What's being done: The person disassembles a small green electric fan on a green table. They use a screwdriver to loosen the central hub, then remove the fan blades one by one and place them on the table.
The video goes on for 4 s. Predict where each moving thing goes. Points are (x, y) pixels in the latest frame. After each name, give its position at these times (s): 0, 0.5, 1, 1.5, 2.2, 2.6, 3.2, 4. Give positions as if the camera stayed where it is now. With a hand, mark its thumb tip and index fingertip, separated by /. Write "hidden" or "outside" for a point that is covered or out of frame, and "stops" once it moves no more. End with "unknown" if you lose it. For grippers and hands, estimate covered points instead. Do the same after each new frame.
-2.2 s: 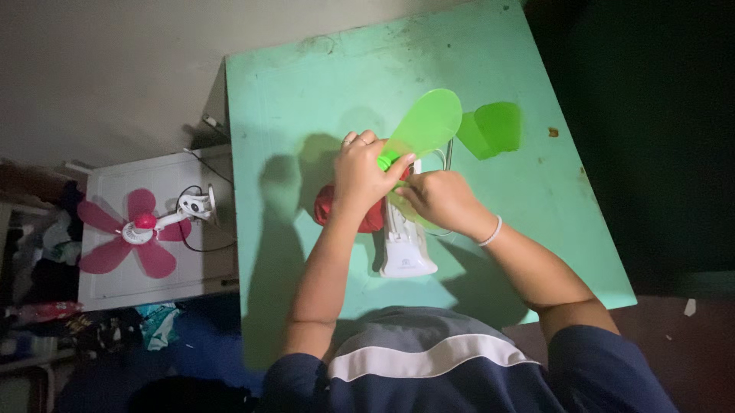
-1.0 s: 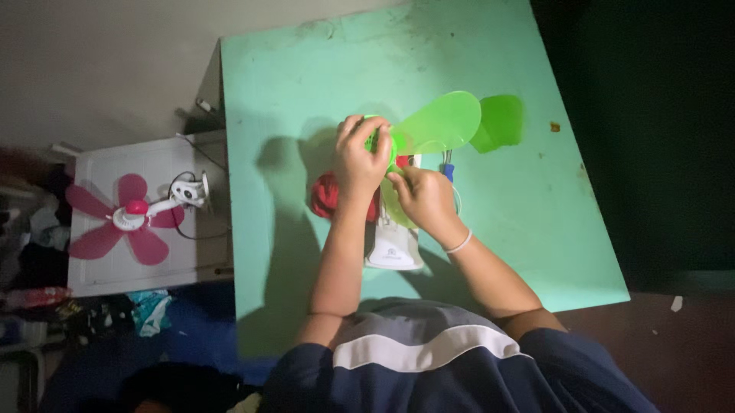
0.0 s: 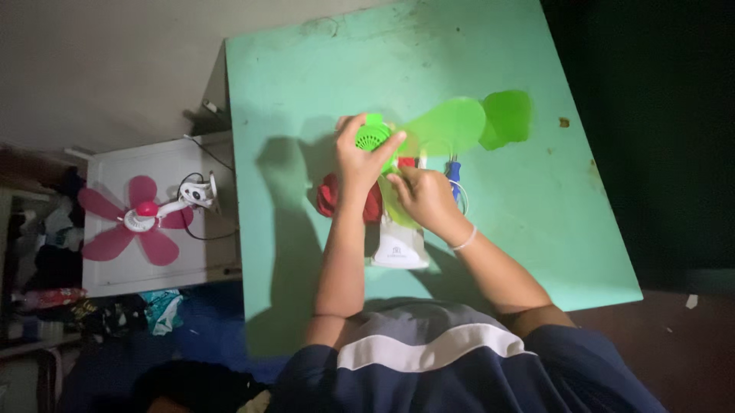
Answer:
left hand: (399, 137)/(373, 122) (399, 134)/(374, 121) (389, 134)/(365, 120) (390, 125)/(363, 112) (397, 130)/(368, 102) (394, 130)/(368, 104) (400, 133)/(373, 103) (403, 137)/(380, 102)

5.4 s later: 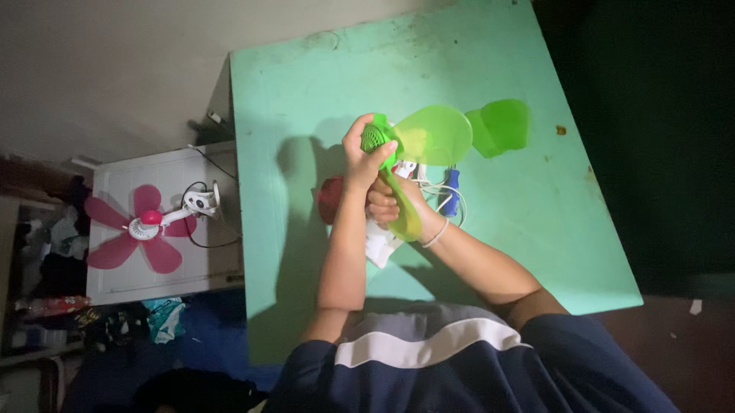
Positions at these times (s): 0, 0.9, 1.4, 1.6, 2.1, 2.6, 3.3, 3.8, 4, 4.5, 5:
small green fan with white clip base: (384, 151) (400, 165) (395, 175) (393, 173) (389, 171) (385, 168) (381, 161) (381, 163) (381, 163) (378, 167) (380, 170)
translucent green fan blade: (404, 210) (430, 180) (426, 179) (424, 178) (420, 177) (419, 177) (423, 164) (425, 168) (425, 168) (409, 178) (409, 196)
left hand: (393, 142)/(383, 121) (396, 151)/(379, 128) (417, 164)/(393, 140) (405, 147)/(388, 141) (400, 135)/(386, 135) (389, 129)/(385, 131) (380, 114)/(370, 130) (380, 115)/(373, 131) (381, 117)/(375, 128) (376, 129)/(369, 132) (381, 138)/(378, 137)
right hand: (382, 173)/(392, 192) (420, 172)/(426, 163) (414, 170)/(426, 165) (411, 168)/(424, 164) (407, 170)/(423, 164) (398, 171)/(413, 164) (392, 151)/(409, 145) (391, 155)/(413, 149) (391, 157)/(416, 149) (383, 169)/(403, 163) (383, 178)/(400, 178)

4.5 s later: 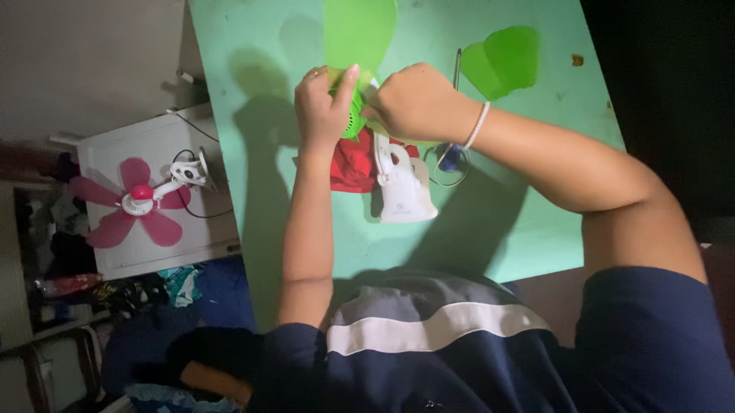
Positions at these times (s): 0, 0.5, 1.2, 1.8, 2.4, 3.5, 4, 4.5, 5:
small green fan with white clip base: (362, 118) (363, 122) (369, 128) (400, 117) (406, 118) (396, 121) (391, 126) (390, 117) (356, 113)
translucent green fan blade: (400, 128) (400, 151) (399, 144) (436, 162) (442, 167) (432, 175) (432, 175) (421, 176) (451, 178)
left hand: (354, 69)/(348, 73) (362, 81)/(358, 80) (363, 86)/(349, 75) (427, 96)/(385, 74) (431, 98)/(394, 73) (417, 105)/(387, 81) (412, 110)/(385, 83) (412, 103)/(382, 78) (349, 83)/(325, 72)
right hand: (367, 121)/(392, 111) (367, 133)/(389, 130) (383, 133)/(400, 132) (420, 138)/(439, 140) (425, 142)/(440, 148) (415, 151)/(428, 153) (411, 157)/(427, 159) (405, 149)/(418, 157) (450, 142)/(457, 154)

